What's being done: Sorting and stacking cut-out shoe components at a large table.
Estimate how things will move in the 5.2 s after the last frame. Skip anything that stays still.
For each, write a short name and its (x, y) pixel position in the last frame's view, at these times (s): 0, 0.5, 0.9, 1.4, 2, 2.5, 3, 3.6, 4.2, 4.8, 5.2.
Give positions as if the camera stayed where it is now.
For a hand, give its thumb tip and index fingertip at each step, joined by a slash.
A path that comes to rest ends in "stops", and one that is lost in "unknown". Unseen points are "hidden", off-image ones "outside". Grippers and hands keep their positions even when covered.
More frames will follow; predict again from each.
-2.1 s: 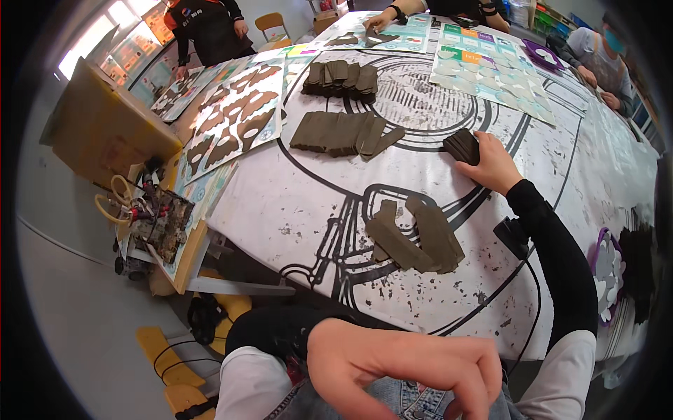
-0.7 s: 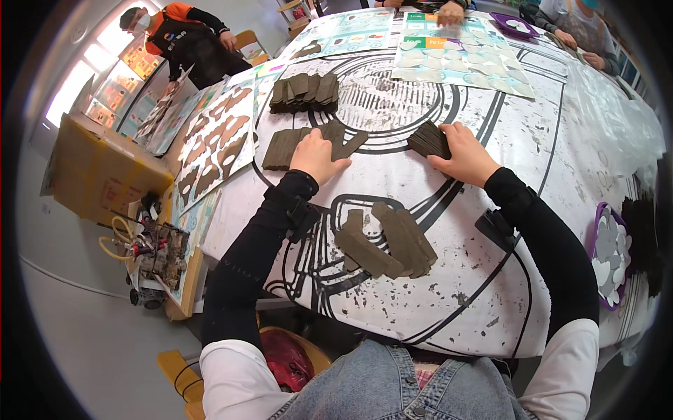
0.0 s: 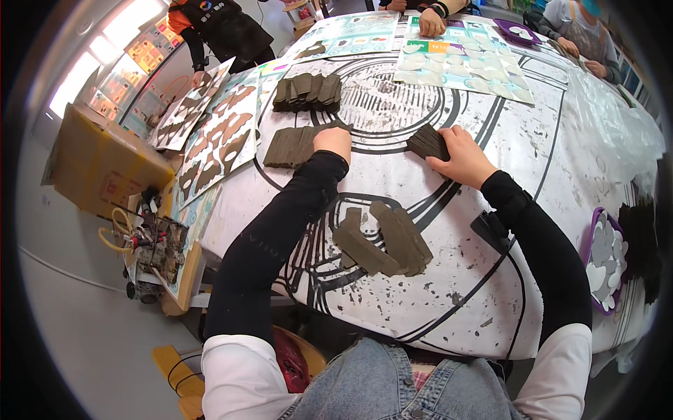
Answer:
small stack of dark brown strips: (428, 144) (428, 144) (427, 144) (378, 138) (349, 141) hidden hidden hidden hidden hidden hidden
left hand: (338, 147)/(337, 146) (326, 146)/(327, 132) (330, 156)/(334, 142) (330, 156)/(331, 135) (336, 168)/(340, 128) (283, 149)/(263, 140) (282, 151)/(268, 139) (268, 139)/(274, 130) (277, 170)/(293, 166) (322, 176)/(343, 170) (344, 180)/(354, 168)
right hand: (432, 160)/(441, 136) (432, 160)/(441, 138) (430, 159)/(442, 139) (368, 148)/(390, 130) (361, 147)/(362, 137) (351, 156)/(358, 154) (341, 160)/(350, 151) (345, 148)/(341, 145) (355, 145)/(346, 135) (326, 105)/(329, 115) (341, 85)/(338, 104)

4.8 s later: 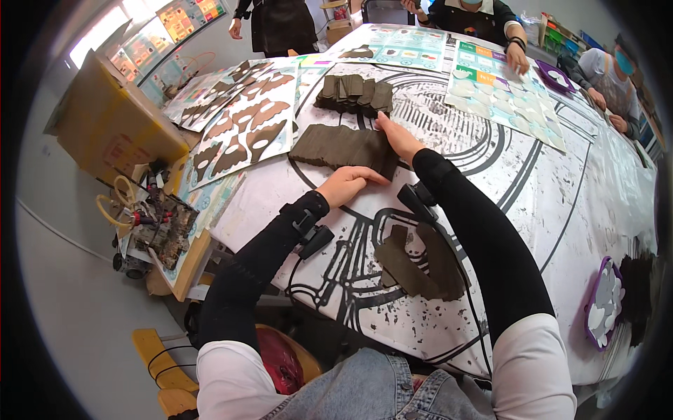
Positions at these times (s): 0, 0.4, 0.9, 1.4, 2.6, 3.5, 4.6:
bunch of brown strips: (420, 264) (420, 264) (420, 264) (420, 264) (398, 249) (360, 264) (351, 271)
left hand: (362, 184)/(384, 183) (386, 193)/(398, 183) (379, 178)/(386, 152) (382, 177)/(380, 146) (376, 267)/(347, 224) (342, 247)/(363, 232) (339, 254)/(360, 240)
right hand: (376, 113)/(373, 123) (398, 96)/(383, 113) (400, 129)/(395, 131) (463, 118)/(439, 136) (417, 257)/(419, 245) (407, 243)/(422, 235) (409, 243)/(389, 238)

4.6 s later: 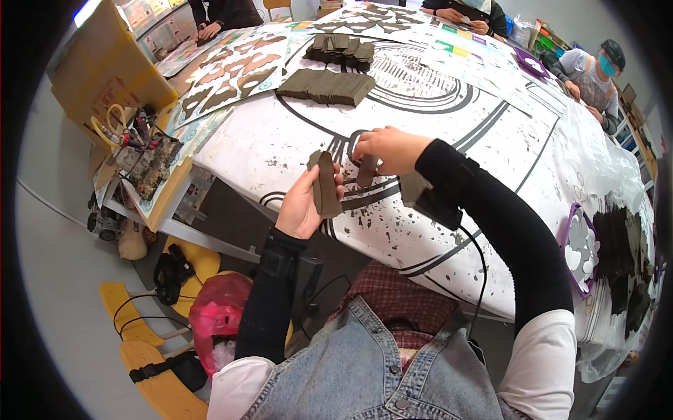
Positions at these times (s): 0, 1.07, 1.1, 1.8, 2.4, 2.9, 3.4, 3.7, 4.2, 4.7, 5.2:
bunch of brown strips: (325, 185) (332, 178) (334, 178) (336, 179) (361, 183) (377, 192) (386, 193) (378, 189) (381, 189) (390, 182) (454, 119)
left hand: (314, 164)/(334, 155) (316, 163)/(332, 152) (315, 164)/(332, 152) (321, 162)/(334, 150) (354, 167)/(363, 153) (363, 166)/(376, 157) (367, 171)/(385, 166) (366, 171)/(374, 160) (359, 161)/(379, 160) (372, 146)/(392, 150) (467, 126)/(462, 105)
right hand: (380, 166)/(361, 160) (374, 172)/(374, 175) (374, 166)/(375, 171) (368, 129)/(370, 131) (412, 175)/(418, 161) (411, 170)/(422, 160) (388, 151)/(391, 153) (421, 189)/(432, 173) (412, 144)/(430, 147) (391, 168)/(391, 163) (449, 142)/(453, 122)

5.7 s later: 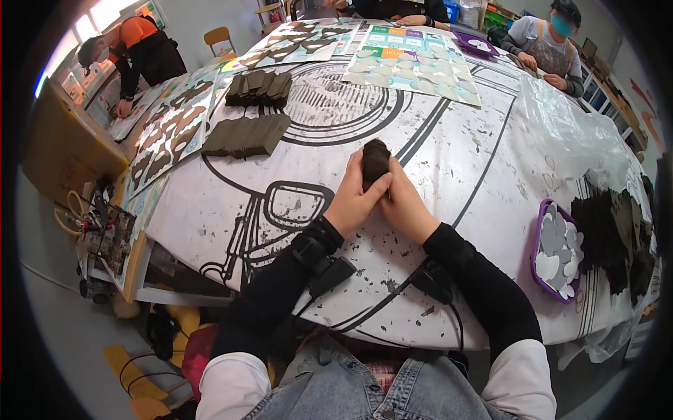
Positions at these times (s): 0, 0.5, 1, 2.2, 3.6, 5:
bunch of brown strips: (375, 165) (376, 178) (388, 180) (376, 171) (373, 171) (371, 158)
left hand: (387, 176)/(375, 146) (362, 169)/(366, 155) (377, 190)/(385, 155) (358, 180)/(365, 164) (347, 179)/(349, 155) (359, 166)/(356, 153)
right hand: (377, 187)/(375, 163) (383, 188)/(388, 173) (388, 191)/(394, 171) (395, 185)/(396, 167) (397, 180)/(395, 168) (384, 174)/(383, 167)

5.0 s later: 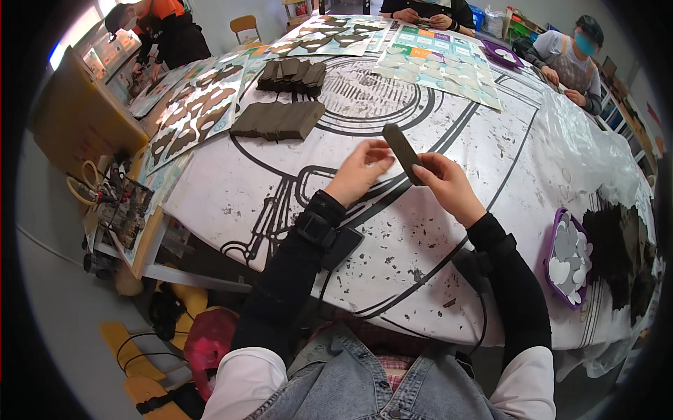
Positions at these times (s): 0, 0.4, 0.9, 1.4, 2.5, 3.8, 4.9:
bunch of brown strips: (403, 153) (377, 138) (313, 123) (314, 120) hidden hidden hidden
left hand: (390, 160)/(387, 148) (374, 149)/(371, 139) (311, 125)/(305, 113) (308, 123)/(312, 102) (313, 124)/(323, 107) (293, 155)/(306, 121) (336, 254)/(333, 225)
right hand: (415, 170)/(413, 163) (394, 174)/(396, 160) (442, 239)/(436, 210) unknown

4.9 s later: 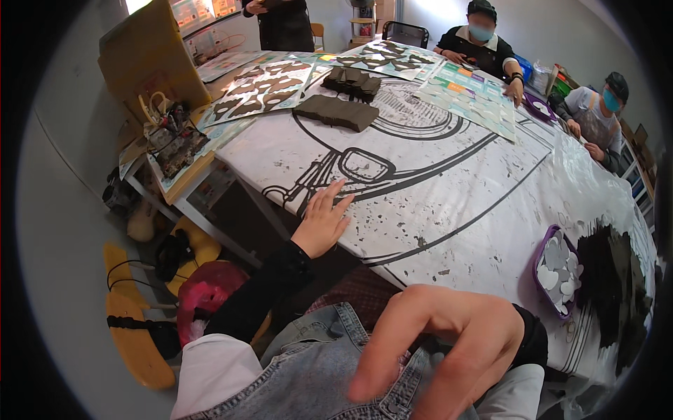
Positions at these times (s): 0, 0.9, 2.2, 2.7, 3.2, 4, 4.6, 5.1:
stack of wide scalloped brown cut-outs: hidden (395, 94) (459, 91) (556, 127) hidden hidden hidden hidden
left hand: (347, 220)/(350, 196) (338, 160)/(336, 131) (335, 180)/(353, 155) (328, 212)/(329, 177) (326, 210)/(329, 176) (332, 207)/(335, 174) (335, 202)/(339, 172) (431, 162)/(443, 134)
right hand: outside (411, 182)/(398, 179) (464, 91)/(475, 100) (567, 124)/(567, 126) (601, 96)/(593, 98) (535, 111)/(503, 120) (567, 185)/(538, 179) (611, 247)/(600, 229)

